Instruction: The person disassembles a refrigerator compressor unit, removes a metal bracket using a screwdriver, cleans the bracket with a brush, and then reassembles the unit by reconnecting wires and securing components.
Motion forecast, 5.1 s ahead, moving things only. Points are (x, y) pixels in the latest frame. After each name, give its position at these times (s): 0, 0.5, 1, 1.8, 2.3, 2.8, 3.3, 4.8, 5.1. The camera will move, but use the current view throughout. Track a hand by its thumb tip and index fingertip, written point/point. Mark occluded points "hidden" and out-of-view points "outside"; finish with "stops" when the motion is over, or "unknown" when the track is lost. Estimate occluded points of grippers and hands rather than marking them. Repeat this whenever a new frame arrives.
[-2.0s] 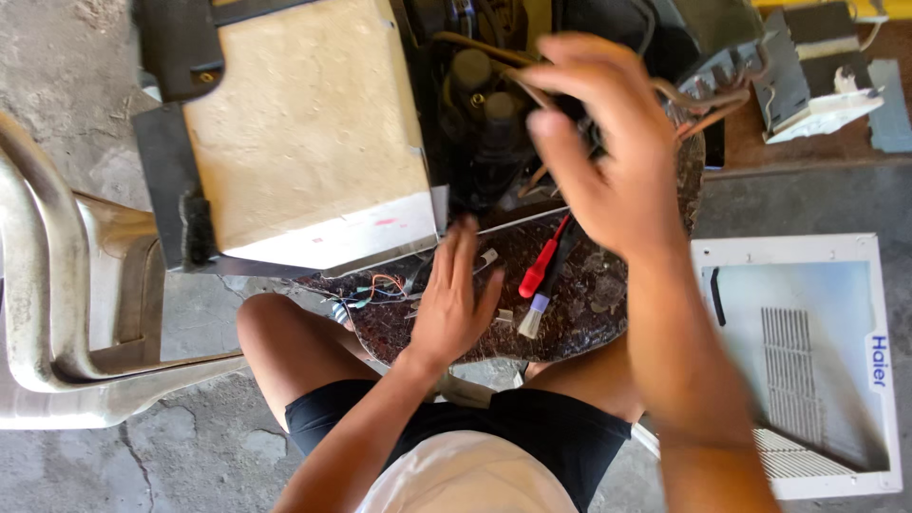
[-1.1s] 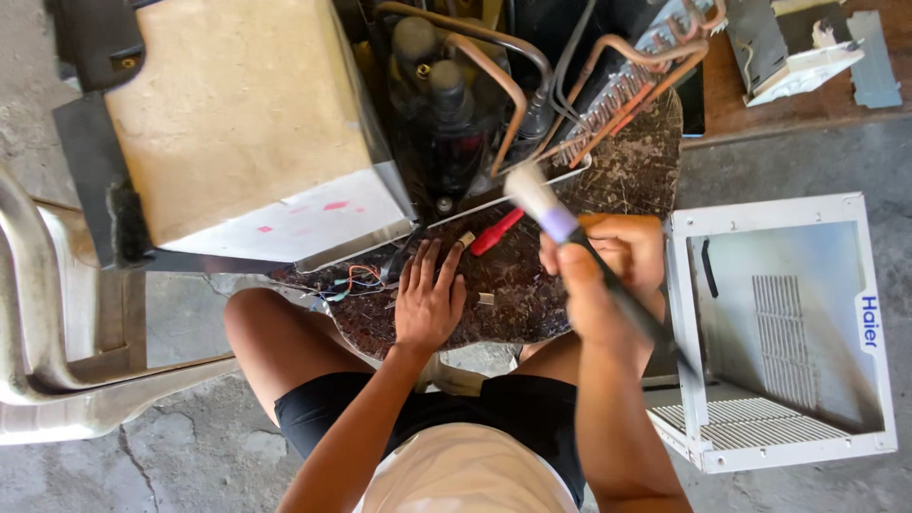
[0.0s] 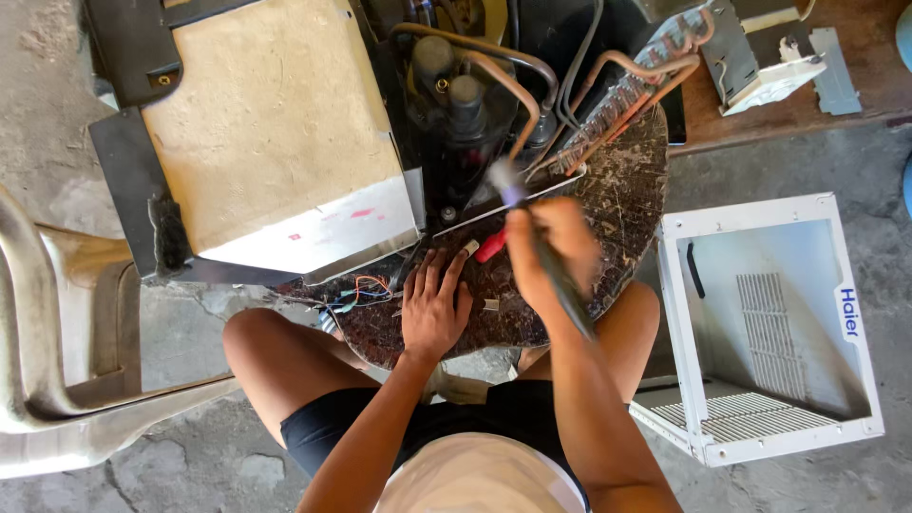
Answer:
black-handled brush with purple collar: (542, 249) (519, 226) (529, 220) (518, 258) (536, 250) (631, 125) (657, 191) (599, 211) (596, 229)
right hand: (518, 208)/(530, 215) (512, 207)/(523, 193) (516, 201)/(526, 198) (493, 239)/(495, 237) (508, 228)/(513, 227) (612, 127)/(628, 117) (644, 176)/(663, 176) (596, 194)/(593, 199) (583, 232)/(595, 217)

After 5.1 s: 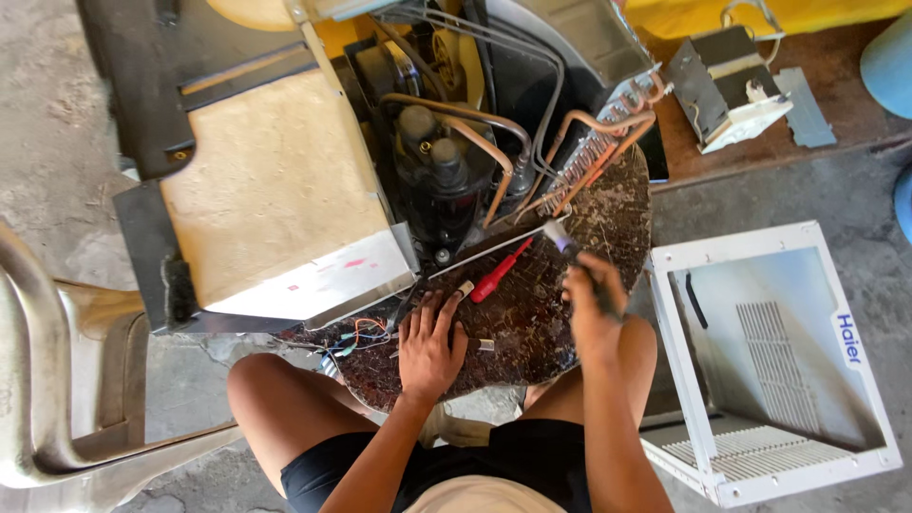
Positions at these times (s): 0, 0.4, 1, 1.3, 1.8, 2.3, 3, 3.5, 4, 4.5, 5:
black-handled brush with purple collar: (584, 271) (517, 274) (505, 292) stops
red screwdriver: (500, 271) (500, 271) (500, 271) (484, 289) (530, 267) (613, 282) (524, 335) outside outside outside outside
left hand: (456, 325)/(452, 290) (454, 320)/(451, 292) (459, 355)/(442, 307) (457, 360)/(434, 318) (451, 350)/(438, 321) (525, 343)/(518, 323) (505, 328)/(526, 342) (456, 309)/(473, 330) (220, 20)/outside outside (227, 5)/outside
right hand: (572, 274)/(581, 260) (529, 311)/(512, 276) (519, 299)/(514, 286) (499, 306)/(477, 287) (544, 265)/(561, 247) (595, 284)/(610, 280) (515, 354)/(515, 329) outside/(647, 1) outside outside outside

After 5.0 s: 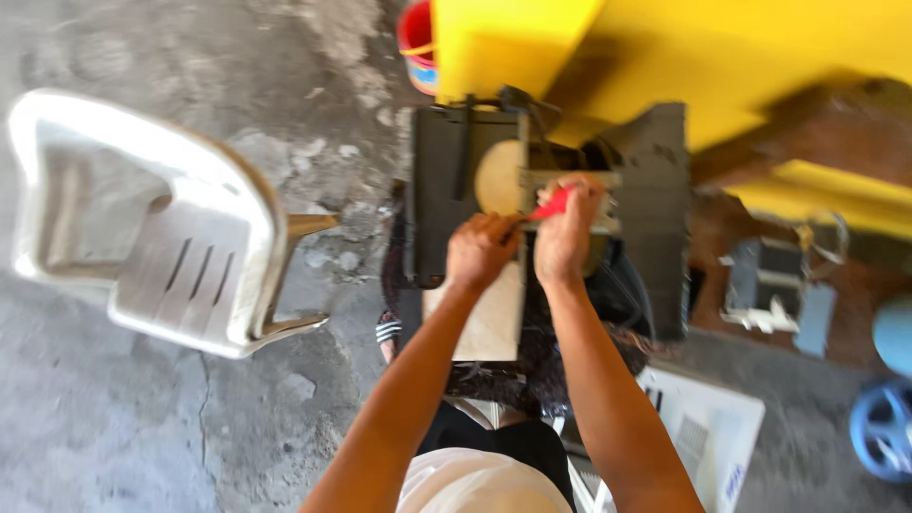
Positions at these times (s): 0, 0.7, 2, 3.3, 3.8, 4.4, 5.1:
red screwdriver: (553, 205) (535, 215) hidden hidden hidden hidden hidden
left hand: (517, 228)/(518, 215) (524, 232)/(517, 227) (517, 237)/(509, 231) (516, 247)/(502, 243) (510, 247)/(505, 241) (514, 248)/(503, 246) (519, 246)/(506, 239)
right hand: (582, 188)/(574, 183) (550, 192)/(552, 222) (513, 232)/(540, 205) (511, 229)/(529, 206) (516, 234)/(530, 216) (507, 228)/(527, 216) (519, 230)/(540, 216)

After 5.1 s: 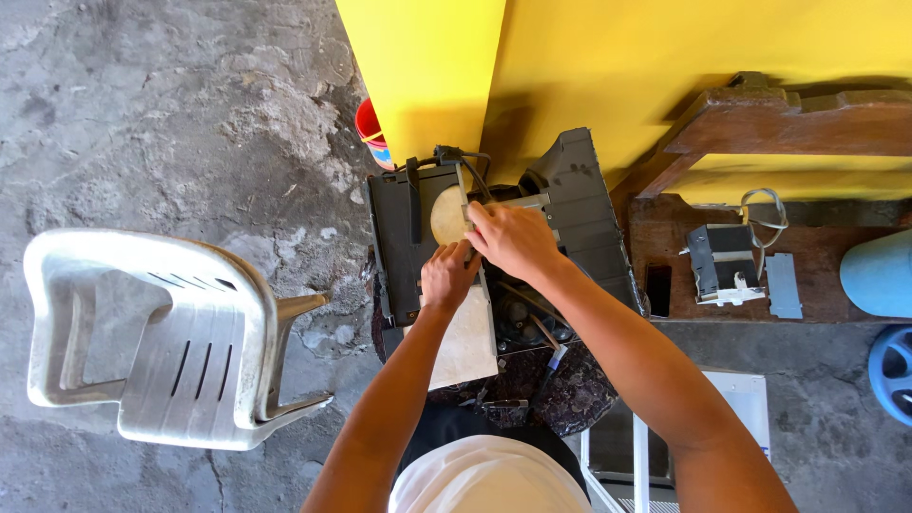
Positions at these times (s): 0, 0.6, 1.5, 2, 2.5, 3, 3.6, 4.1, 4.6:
red screwdriver: hidden (500, 223) (514, 234) (500, 230) (488, 230) (476, 231) (473, 228) (469, 225) (494, 210)
right hand: (469, 233)/(482, 219) (495, 215)/(516, 214) (520, 219)/(532, 220) (501, 213)/(519, 215) (457, 204)/(497, 230) (460, 233)/(485, 217) (458, 224)/(473, 206) (455, 226)/(465, 211) (465, 234)/(468, 210)

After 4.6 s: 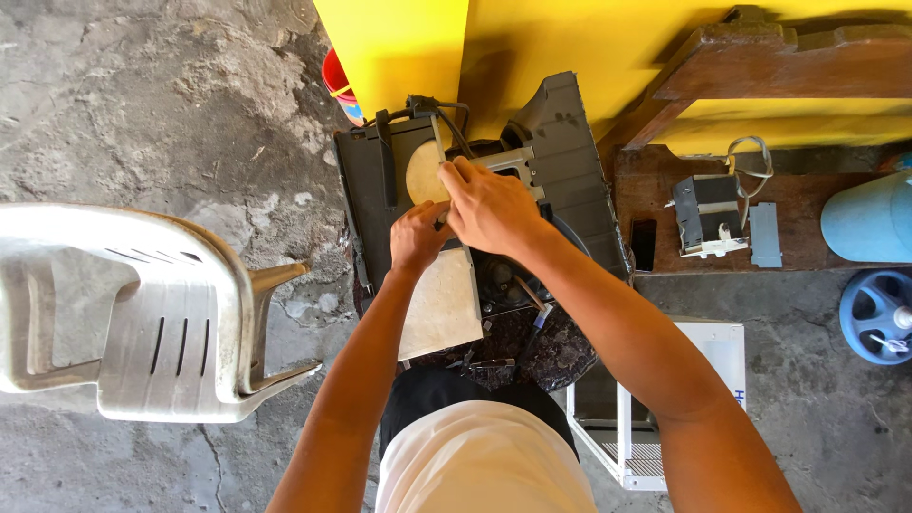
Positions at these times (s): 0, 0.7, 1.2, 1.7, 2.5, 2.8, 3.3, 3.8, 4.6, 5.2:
red screwdriver: (477, 174) (509, 151) (471, 137) hidden hidden hidden hidden hidden hidden hidden
left hand: (454, 222)/(444, 214) (409, 186)/(413, 187) (435, 167)/(440, 155) (437, 166)/(444, 156) (441, 168)/(432, 164) (445, 166)/(434, 163) (446, 168)/(436, 162) (426, 175)/(420, 181) (433, 185)/(419, 181) (433, 180)/(419, 186)
right hand: (448, 201)/(449, 175) (518, 135)/(526, 125) (474, 130)/(479, 117) (439, 119)/(468, 126) (425, 128)/(428, 110) (424, 125)/(441, 114) (429, 119)/(451, 130) (414, 134)/(445, 129) (424, 154)/(409, 99) (409, 149)/(435, 132)

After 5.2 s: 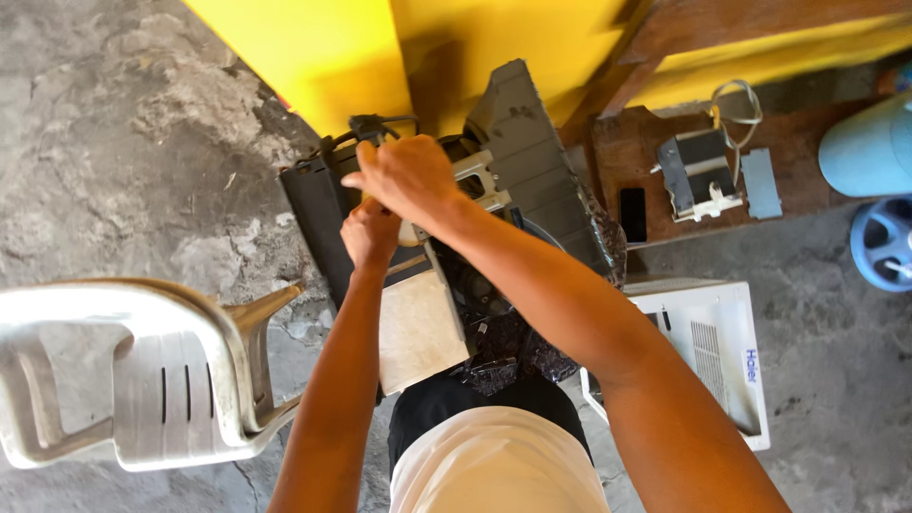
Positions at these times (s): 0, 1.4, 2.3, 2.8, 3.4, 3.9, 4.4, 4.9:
red screwdriver: hidden (379, 168) (460, 146) (505, 133) (522, 145) (521, 145) (489, 162) hidden
left hand: (397, 204)/(384, 212) (406, 189)/(396, 186) (408, 192)/(397, 188) (383, 177)/(395, 180) (439, 201)/(440, 195) (441, 204)/(441, 198) (452, 200)/(450, 193) (489, 188)/(489, 175)
right hand: (358, 188)/(383, 163) (370, 169)/(372, 144) (385, 166)/(375, 152) (510, 121)/(513, 106) (525, 134)/(531, 118) (524, 135)/(531, 119) (485, 139)/(520, 150) (470, 132)/(488, 147)

